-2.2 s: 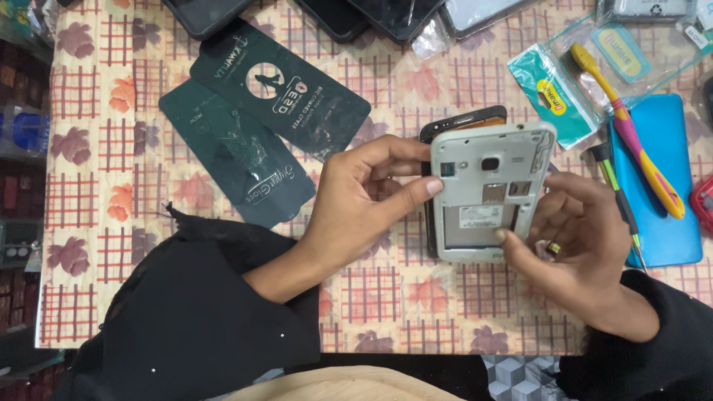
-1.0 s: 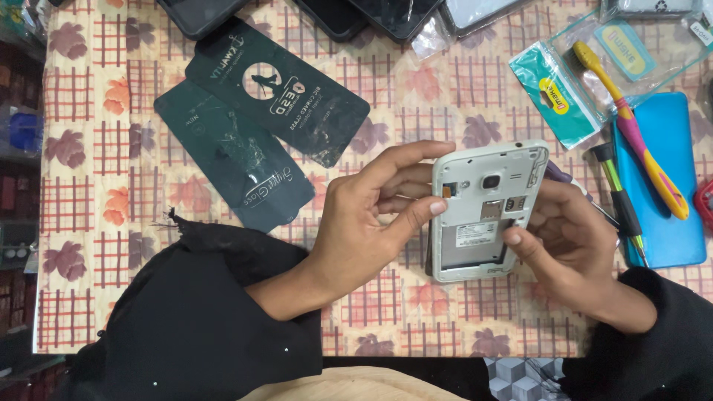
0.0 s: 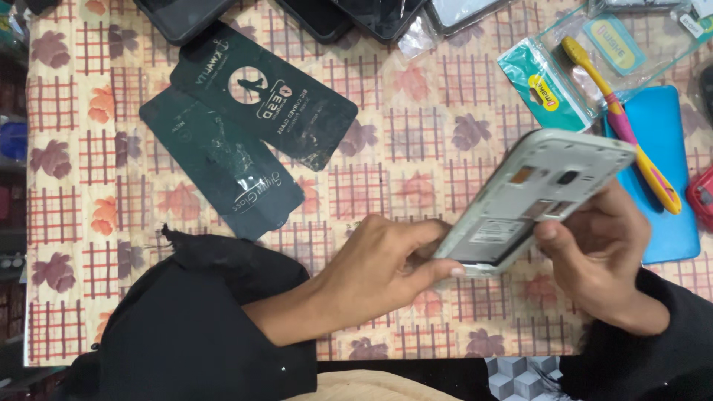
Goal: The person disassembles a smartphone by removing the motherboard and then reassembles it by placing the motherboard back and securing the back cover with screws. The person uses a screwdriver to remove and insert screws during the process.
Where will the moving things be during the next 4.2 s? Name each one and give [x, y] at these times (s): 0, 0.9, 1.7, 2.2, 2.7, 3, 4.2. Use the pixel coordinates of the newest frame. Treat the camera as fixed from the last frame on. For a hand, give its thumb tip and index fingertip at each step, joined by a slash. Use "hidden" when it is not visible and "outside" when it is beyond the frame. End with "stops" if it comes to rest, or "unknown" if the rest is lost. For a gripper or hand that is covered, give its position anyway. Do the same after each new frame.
white smartphone with open back: [528, 203] [519, 219] [503, 289] [489, 300] [481, 307] [464, 265] [470, 304]
left hand: [453, 263]/[449, 246] [453, 264]/[443, 253] [457, 268]/[469, 249] [452, 279]/[450, 267] [444, 286]/[426, 277] [450, 237]/[447, 219] [436, 273]/[438, 263]
right hand: [537, 220]/[547, 176] [545, 220]/[523, 187] [510, 271]/[514, 257] [497, 289]/[501, 268] [489, 298]/[488, 269] [504, 251]/[492, 232] [515, 315]/[505, 262]

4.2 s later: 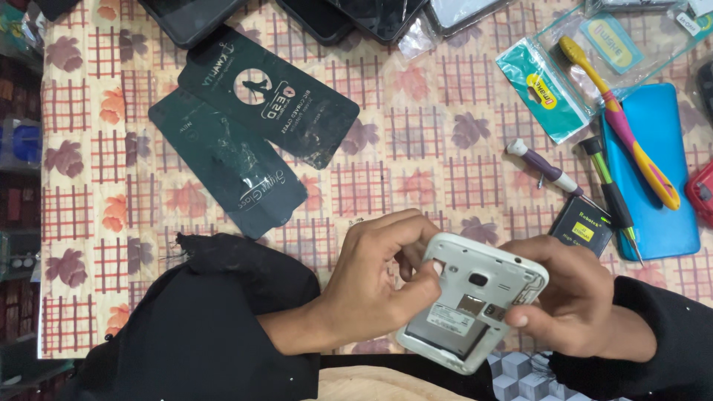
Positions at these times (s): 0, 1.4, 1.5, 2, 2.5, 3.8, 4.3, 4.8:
white smartphone with open back: [468, 302] [451, 314] [453, 318] [444, 311] [444, 321] [447, 314] [444, 311] [449, 313]
left hand: [433, 272]/[435, 262] [440, 288]/[452, 269] [445, 295]/[454, 277] [450, 292]/[461, 272] [456, 304]/[452, 288] [464, 302]/[449, 291] [459, 297]/[450, 283] [462, 303]/[451, 286]
right hand: [513, 313]/[503, 260] [496, 338]/[508, 311] [505, 341]/[503, 307] [497, 285]/[488, 277] [492, 299]/[487, 288] [483, 287]/[476, 272] [478, 283]/[477, 271] [483, 291]/[486, 277]

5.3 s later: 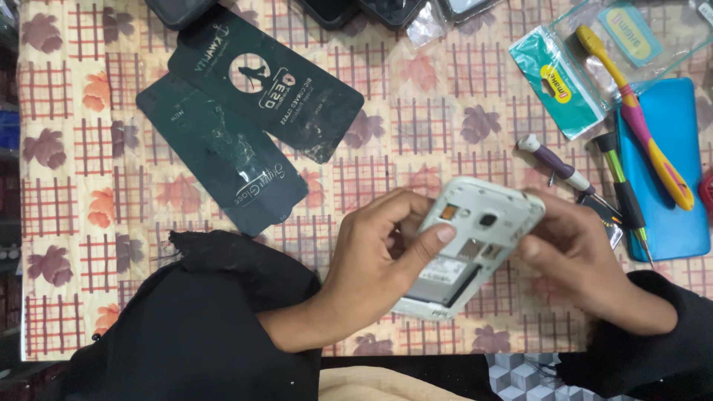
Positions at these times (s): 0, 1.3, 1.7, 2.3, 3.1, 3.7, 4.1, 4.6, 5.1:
white smartphone with open back: [463, 247] [502, 176] [474, 182] [463, 209] stops
purple and white screwdriver: [561, 167] [561, 167] [561, 167] [561, 167] [561, 167] [579, 140] [622, 232] [602, 280] [598, 287]
left hand: [455, 239]/[445, 232] [460, 272]/[443, 257] [409, 155]/[406, 118] [343, 175]/[356, 165] [329, 209]/[335, 212] [351, 171]/[358, 167] [457, 250]/[441, 239] [464, 257]/[448, 239] [462, 258]/[447, 236]
right hand: [508, 235]/[491, 212] [508, 249]/[502, 201] [503, 225]/[525, 135] [523, 196]/[532, 174] [600, 147]/[607, 133] [582, 151]/[606, 93] [644, 226]/[649, 204] [627, 292]/[630, 260] [591, 321]/[591, 281]

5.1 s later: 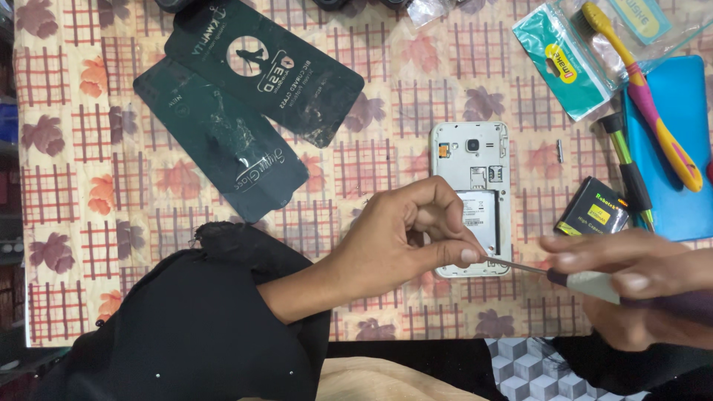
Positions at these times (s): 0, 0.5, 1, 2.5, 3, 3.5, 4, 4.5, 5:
purple and white screwdriver: [618, 290] [613, 291] [582, 273] [582, 309] [665, 156] [656, 81] [657, 98] [658, 128] [658, 128]
green and black screwdriver: [628, 165] [628, 165] [628, 165] [628, 165] [628, 165] [628, 165] [661, 144] [616, 274] [615, 279]
left hand: [471, 254]/[456, 232] [474, 257]/[471, 233] [399, 250]/[403, 250] [463, 285]/[462, 279] [466, 280]/[460, 271] [458, 266]/[454, 255] [454, 255]/[454, 246] [455, 255]/[452, 250] [457, 254]/[455, 252]
right hand: [604, 318]/[606, 279] [615, 309]/[583, 283] [567, 309]/[555, 266] [568, 329]/[567, 307] [622, 176]/[630, 169] [622, 126]/[636, 86] [623, 175]/[644, 142] [621, 265]/[619, 252] [605, 278]/[611, 272]

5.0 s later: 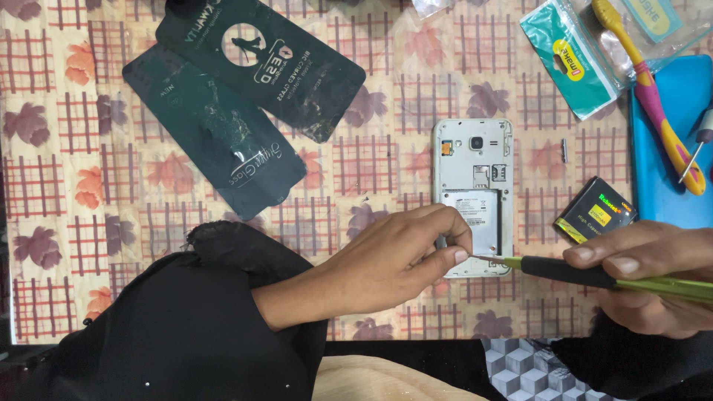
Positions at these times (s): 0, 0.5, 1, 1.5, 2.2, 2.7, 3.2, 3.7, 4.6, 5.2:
green and black screwdriver: [618, 281] [614, 293] [619, 289] [620, 293] [563, 310] [562, 314] [546, 337] [547, 325] [548, 339] [547, 327]
left hand: [462, 254]/[459, 250] [463, 255]/[460, 252] [464, 256]/[460, 256] [464, 255]/[461, 253] [462, 242]/[455, 238] [463, 244]/[454, 236] [468, 241]/[459, 229] [351, 169]/[369, 150] [341, 163]/[350, 164] [429, 208]/[433, 193]
right hand: [608, 279]/[616, 273] [574, 298]/[569, 271] [575, 286]/[583, 279] [580, 294]/[585, 283] [634, 326]/[530, 297] [638, 337]/[529, 300] [539, 352]/[500, 285] [618, 361]/[514, 305] [518, 334]/[486, 289] [598, 360]/[507, 283]

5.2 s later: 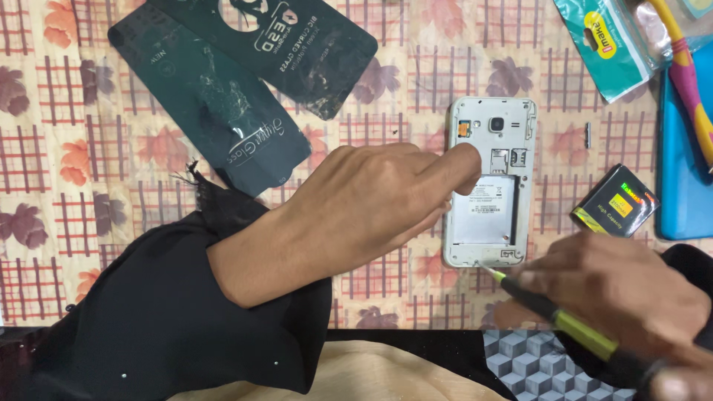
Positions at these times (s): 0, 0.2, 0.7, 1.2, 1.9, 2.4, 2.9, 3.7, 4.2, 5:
green and black screwdriver: [568, 323] [571, 329] [566, 293] [569, 325] [548, 291] [618, 324] [617, 333] [623, 339] [622, 340] [588, 321]
left hand: [448, 194]/[454, 178] [444, 207]/[457, 193] [451, 245]/[466, 217] [459, 256]/[472, 226] [460, 266]/[470, 236] [466, 253]/[475, 224] [471, 264]/[482, 236] [473, 271]/[488, 239] [473, 274]/[489, 239] [481, 219]/[478, 194]
right hand: [624, 362]/[525, 275] [606, 341]/[514, 286] [637, 351]/[523, 286] [653, 357]/[540, 290] [538, 296]/[596, 280] [600, 330]/[596, 297] [603, 328]/[602, 304] [589, 340]/[605, 319] [595, 341]/[599, 318] [565, 330]/[554, 304]

